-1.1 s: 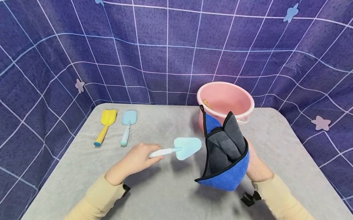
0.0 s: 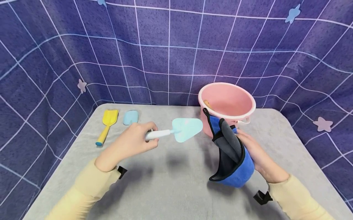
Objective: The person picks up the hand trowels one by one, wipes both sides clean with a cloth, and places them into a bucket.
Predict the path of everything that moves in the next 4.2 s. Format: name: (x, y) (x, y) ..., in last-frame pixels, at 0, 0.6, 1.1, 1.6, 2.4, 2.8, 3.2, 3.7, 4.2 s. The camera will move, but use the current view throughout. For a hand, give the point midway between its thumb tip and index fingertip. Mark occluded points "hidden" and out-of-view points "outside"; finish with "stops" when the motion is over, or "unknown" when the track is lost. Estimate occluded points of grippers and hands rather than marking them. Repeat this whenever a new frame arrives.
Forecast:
light blue trowel with pointed blade: (175, 131) (189, 106) (204, 93) (209, 90) (219, 106) (221, 109) (216, 108) hidden hidden
left hand: (153, 137) (166, 113) (181, 99) (190, 94) (209, 106) (212, 106) stops

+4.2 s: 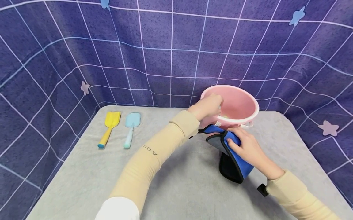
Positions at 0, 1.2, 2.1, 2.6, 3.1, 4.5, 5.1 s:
left hand: (216, 109) (183, 113) (132, 133) (126, 138) (128, 139) (122, 134) (120, 131)

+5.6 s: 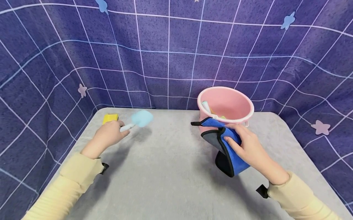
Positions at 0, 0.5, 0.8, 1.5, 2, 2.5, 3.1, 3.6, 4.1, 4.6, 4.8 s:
light blue trowel with square blade: (133, 125) (144, 129) (155, 133) (173, 143) (182, 145) (186, 147) (188, 150) (189, 153) (187, 153) (185, 154) (182, 154)
blue and gray cloth: (226, 145) (226, 140) (223, 136) (219, 133) (210, 135) (204, 141) (205, 146) (207, 149) (210, 149) (215, 149) (216, 150)
left hand: (123, 131) (132, 135) (139, 139) (156, 149) (165, 151) (171, 152) (172, 156) (173, 157) (171, 158) (168, 159) (165, 161)
right hand: (222, 132) (222, 128) (220, 126) (216, 125) (204, 130) (196, 139) (195, 146) (197, 149) (200, 149) (206, 148) (209, 148)

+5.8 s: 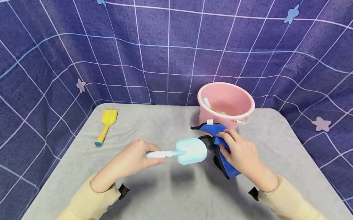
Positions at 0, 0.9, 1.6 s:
light blue trowel with square blade: (177, 153) (184, 147) (186, 147)
blue and gray cloth: (221, 147) (219, 141) (205, 143)
left hand: (158, 161) (166, 155) (170, 153)
right hand: (216, 140) (213, 131) (192, 143)

